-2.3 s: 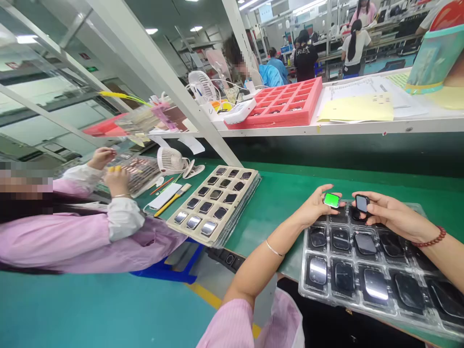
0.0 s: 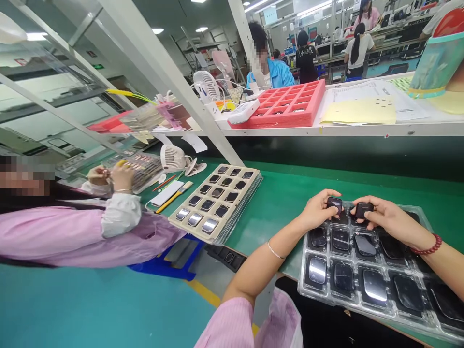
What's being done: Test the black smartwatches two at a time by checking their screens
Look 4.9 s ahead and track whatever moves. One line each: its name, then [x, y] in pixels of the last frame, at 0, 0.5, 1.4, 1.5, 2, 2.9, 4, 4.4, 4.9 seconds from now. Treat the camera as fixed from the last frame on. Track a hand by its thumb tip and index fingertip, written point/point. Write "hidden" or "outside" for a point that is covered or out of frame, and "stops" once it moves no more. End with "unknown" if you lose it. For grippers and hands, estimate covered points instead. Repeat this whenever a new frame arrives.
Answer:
black smartwatch: [364, 210] [338, 213] [336, 216] [336, 216] [336, 216] hidden hidden hidden hidden
black smartwatch: hidden hidden [371, 203] [367, 199] [363, 202] [366, 208] stops
left hand: [341, 211]/[341, 196] [327, 206]/[327, 207] [350, 200]/[349, 194] [343, 195]/[344, 189] [344, 203]/[345, 183] [343, 202]/[348, 200] [344, 208]/[348, 202] [347, 207]/[350, 204] [340, 206]/[347, 200]
right hand: [356, 212]/[350, 204] [339, 209]/[338, 208] [368, 207]/[381, 205] [361, 197]/[368, 196] [365, 204]/[357, 193] [362, 202]/[354, 202] [358, 205]/[352, 204] [360, 203]/[353, 205] [359, 209]/[352, 205]

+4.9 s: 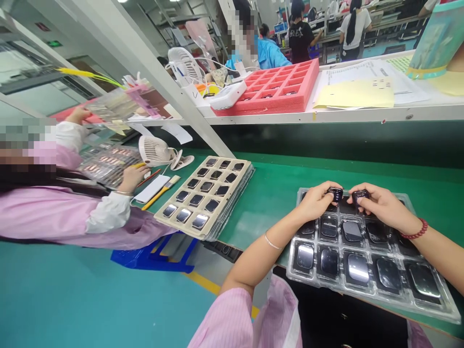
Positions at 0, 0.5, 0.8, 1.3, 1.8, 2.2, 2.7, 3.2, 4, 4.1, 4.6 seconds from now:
left hand: [334, 196]/[342, 190] [339, 201]/[341, 186] [340, 194]/[341, 181] [337, 200]/[342, 183] [338, 198]/[344, 191] [336, 198]/[343, 191] [336, 200]/[343, 189] [334, 198]/[339, 183] [334, 200]/[338, 178] [335, 200]/[339, 179] [334, 199]/[340, 187]

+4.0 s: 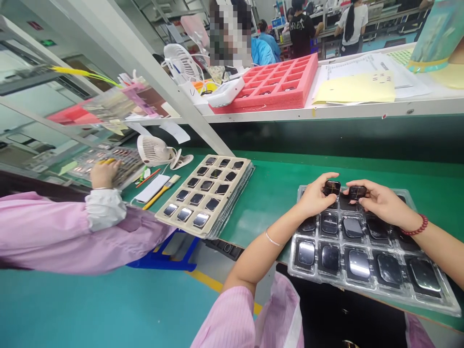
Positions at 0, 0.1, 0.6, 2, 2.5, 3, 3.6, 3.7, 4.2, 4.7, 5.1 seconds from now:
black smartwatch: [357, 192] [357, 192] [358, 193] [356, 192] [364, 193] [363, 192] [363, 195] [362, 189] [359, 194] [362, 196] [367, 197]
right hand: [354, 200]/[346, 186] [354, 199]/[345, 186] [356, 198]/[345, 187] [356, 201]/[344, 187] [359, 198]/[352, 188] [361, 194]/[354, 184] [362, 203]/[349, 186] [360, 201]/[349, 184] [355, 198]/[345, 189] [357, 193]/[348, 192] [357, 195]/[354, 197]

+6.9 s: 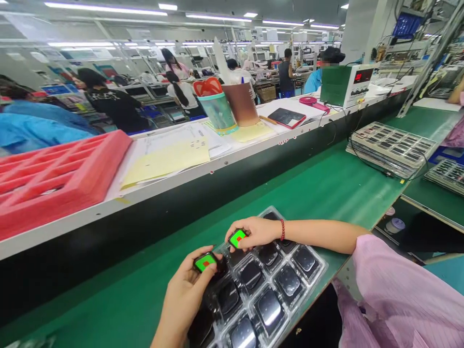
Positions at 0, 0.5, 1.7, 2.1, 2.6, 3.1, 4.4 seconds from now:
black smartwatch: [203, 260] [205, 259] [206, 266] [207, 263] [201, 261] [173, 258] [207, 261]
black smartwatch: [238, 238] [232, 240] [236, 245] [235, 245] [232, 241] [236, 215] [235, 239]
right hand: [238, 246]/[226, 242] [234, 255]/[224, 241] [233, 254]/[223, 248] [233, 252]/[223, 247] [234, 253]/[221, 235] [238, 208]/[229, 224] [227, 253]/[228, 241]

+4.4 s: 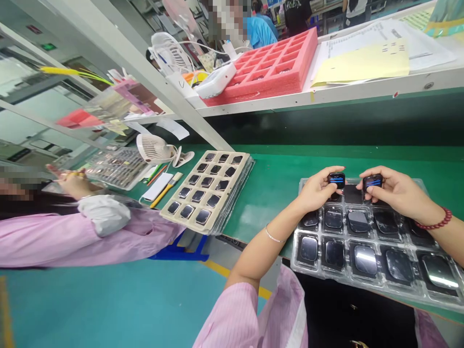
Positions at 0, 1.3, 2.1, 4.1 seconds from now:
black smartwatch: [336, 181] [337, 180] [337, 182] [383, 314]
left hand: [342, 188]/[345, 169] [341, 191]/[347, 172] [342, 188]/[346, 176] outside/[433, 287]

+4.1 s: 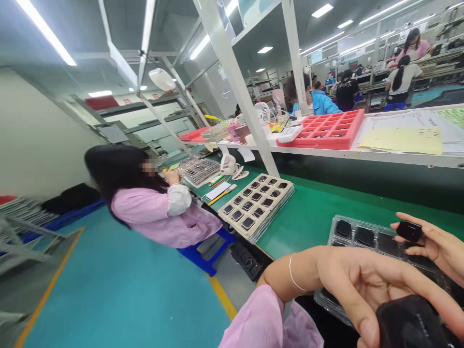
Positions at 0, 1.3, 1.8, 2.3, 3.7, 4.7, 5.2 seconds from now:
black smartwatch: [410, 324] [374, 224] [342, 245] [382, 221] [380, 225] [381, 226] [373, 223]
left hand: [404, 331]/outside [378, 231]/[381, 219] [347, 249]/[370, 220] [378, 237]/[391, 214] [386, 230]/[384, 211] [386, 233]/[383, 218] [378, 229]/[382, 217]

